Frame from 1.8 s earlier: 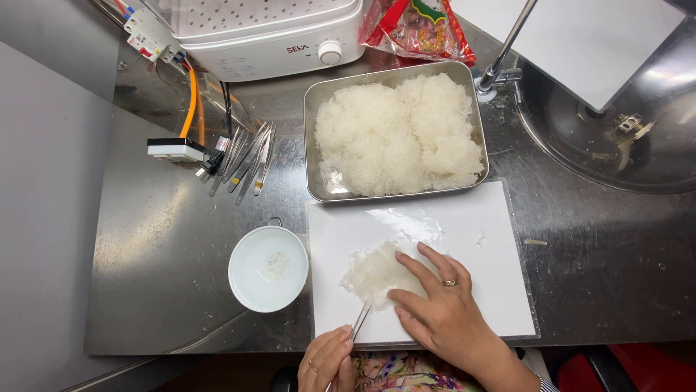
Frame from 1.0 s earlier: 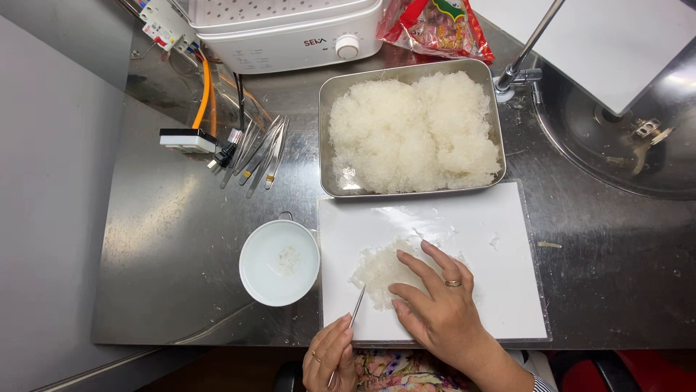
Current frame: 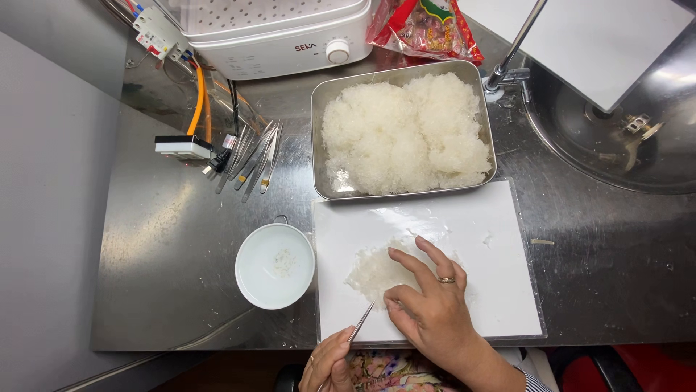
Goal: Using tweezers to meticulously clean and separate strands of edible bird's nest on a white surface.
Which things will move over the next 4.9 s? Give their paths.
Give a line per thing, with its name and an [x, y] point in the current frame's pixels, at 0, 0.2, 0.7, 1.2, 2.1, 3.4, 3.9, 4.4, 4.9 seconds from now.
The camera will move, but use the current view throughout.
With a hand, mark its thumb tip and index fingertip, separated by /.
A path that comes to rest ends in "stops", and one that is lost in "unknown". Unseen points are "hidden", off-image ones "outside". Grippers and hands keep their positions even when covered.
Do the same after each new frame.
metal tweezers: [353, 334] [316, 335] [353, 330] [369, 327] [365, 327] [367, 325] [364, 328] [367, 334] [369, 332]
left hand: [337, 357]/[348, 342] [313, 372]/[312, 345] [351, 368]/[350, 348] [363, 355]/[368, 338] [357, 349]/[362, 333] [358, 347]/[364, 333] [352, 348]/[360, 334] stops
right hand: [391, 299]/[392, 304] [404, 294]/[408, 297] [396, 301]/[397, 304] [401, 297]/[402, 298] [399, 296]/[403, 297] [406, 293]/[406, 294] [408, 294]/[406, 294] [397, 304]/[397, 302] [395, 310]/[396, 288]

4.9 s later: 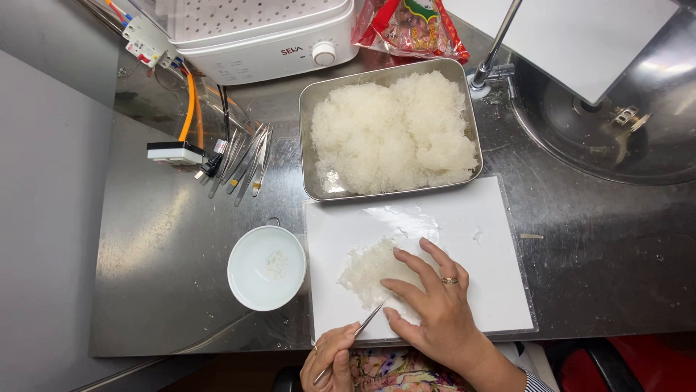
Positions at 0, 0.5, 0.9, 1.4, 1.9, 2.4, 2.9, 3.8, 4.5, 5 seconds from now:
metal tweezers: [359, 330] [359, 329] [363, 331] [361, 332] [365, 330] [279, 325] [322, 336] [370, 334] [367, 333] [276, 320]
left hand: [342, 347]/[354, 336] [341, 347]/[353, 334] [347, 347]/[358, 336] [345, 348]/[357, 336] [349, 348]/[360, 335] [275, 358]/[273, 339] [320, 373]/[312, 348] [364, 362]/[369, 346] [350, 357]/[361, 340] [266, 361]/[269, 341]
right hand: [384, 308]/[385, 286] [393, 302]/[395, 307] [395, 301]/[403, 308] [388, 305]/[397, 306] [392, 302]/[398, 310] [403, 303]/[413, 273] [403, 315]/[420, 255] [406, 297]/[391, 292] [403, 305]/[394, 291] [416, 315]/[428, 261]

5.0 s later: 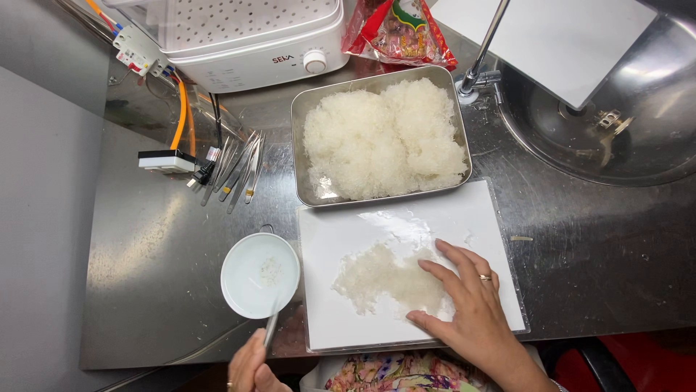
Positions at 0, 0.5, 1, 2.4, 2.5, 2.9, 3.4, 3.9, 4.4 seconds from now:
metal tweezers: [271, 328] [355, 338] [358, 325] [381, 329] [384, 334] [376, 331] [385, 323] stops
left hand: [261, 369]/[264, 348] [356, 365]/[355, 351] [350, 351]/[359, 337] [374, 356]/[378, 342] [375, 360]/[380, 348] [365, 365]/[367, 347] [378, 350]/[383, 335] stops
right hand: [410, 319]/[421, 265] [424, 293]/[422, 262] [433, 293]/[420, 291] [409, 305]/[409, 294] [400, 310]/[406, 291] [405, 300]/[409, 291] [405, 300]/[409, 290] [407, 300]/[411, 289] [402, 307]/[411, 287]

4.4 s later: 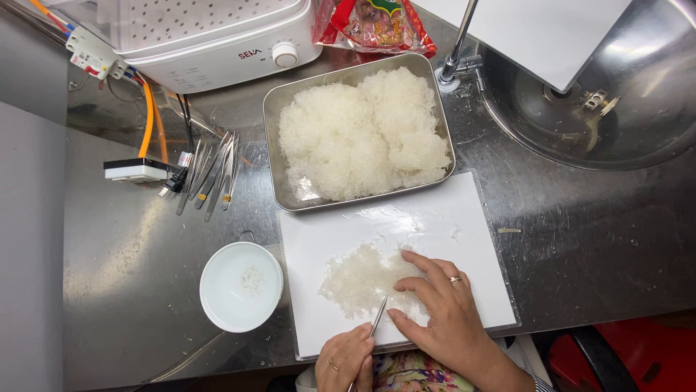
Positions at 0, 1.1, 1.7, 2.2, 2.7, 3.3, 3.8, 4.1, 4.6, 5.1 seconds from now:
metal tweezers: [374, 328] [377, 336] [354, 341] [260, 344] [355, 340] [357, 337] [356, 336] [355, 337] stops
left hand: [366, 357]/[372, 341] [361, 367]/[371, 350] [336, 371]/[350, 349] [266, 377]/[261, 359] [345, 371]/[352, 353] [348, 367]/[355, 350] [347, 367]/[354, 350] [345, 367]/[353, 350] [340, 370]/[351, 353] [337, 366]/[348, 351]
right hand: [390, 312]/[397, 291] [399, 306]/[398, 307] [401, 306]/[403, 310] [383, 314]/[377, 301] [381, 309]/[378, 305] [381, 310]/[379, 305] [381, 310]/[379, 304] [382, 309]/[379, 305] [374, 320]/[374, 302] [381, 312]/[386, 317]

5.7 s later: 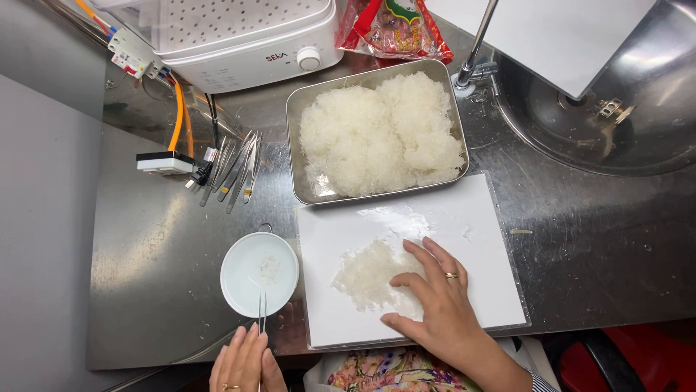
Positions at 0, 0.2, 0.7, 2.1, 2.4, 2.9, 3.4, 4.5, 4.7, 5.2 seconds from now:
metal tweezers: [262, 324] [285, 333] [341, 324] [393, 323] stops
left hand: [262, 348]/[263, 334] [273, 377]/[273, 356] [329, 350]/[336, 330] [388, 346]/[393, 333] [389, 346]/[392, 332] [388, 343]/[393, 332] [389, 344]/[392, 331] [388, 341]/[393, 328] [388, 340]/[393, 327] [382, 347]/[388, 333]
right hand: [381, 318]/[394, 289] [374, 308]/[386, 275] [412, 275]/[412, 270] [416, 284]/[414, 275] [416, 283]/[415, 276] [417, 282]/[415, 275] [417, 283]/[415, 276] stops

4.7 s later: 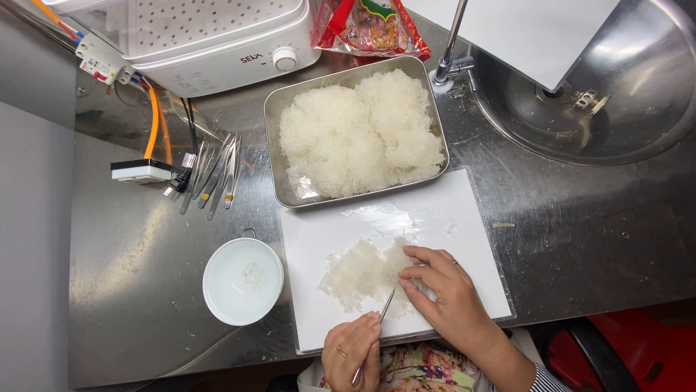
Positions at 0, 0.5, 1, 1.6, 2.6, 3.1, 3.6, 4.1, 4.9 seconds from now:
metal tweezers: [381, 319] [378, 322] [378, 323] [376, 322] [317, 335] [339, 321] [338, 321] [335, 326] [336, 330]
small clump of bird's nest strands: [371, 275] [371, 276] [371, 275] [372, 275] [356, 274] [355, 271] [353, 272] [356, 272] [361, 272]
left hand: [374, 341]/[379, 327] [368, 348]/[374, 334] [368, 349]/[374, 334] [366, 348]/[372, 334] [321, 369]/[314, 355] [334, 349]/[336, 334] [333, 346]/[335, 333] [326, 350]/[333, 336] [323, 349]/[331, 334]
right hand: [403, 282]/[399, 273] [404, 286]/[400, 276] [399, 292]/[396, 284] [403, 289]/[400, 287] [368, 297]/[361, 285] [368, 291]/[363, 277] [365, 303]/[354, 289] [366, 298]/[363, 282] [376, 294]/[381, 298]

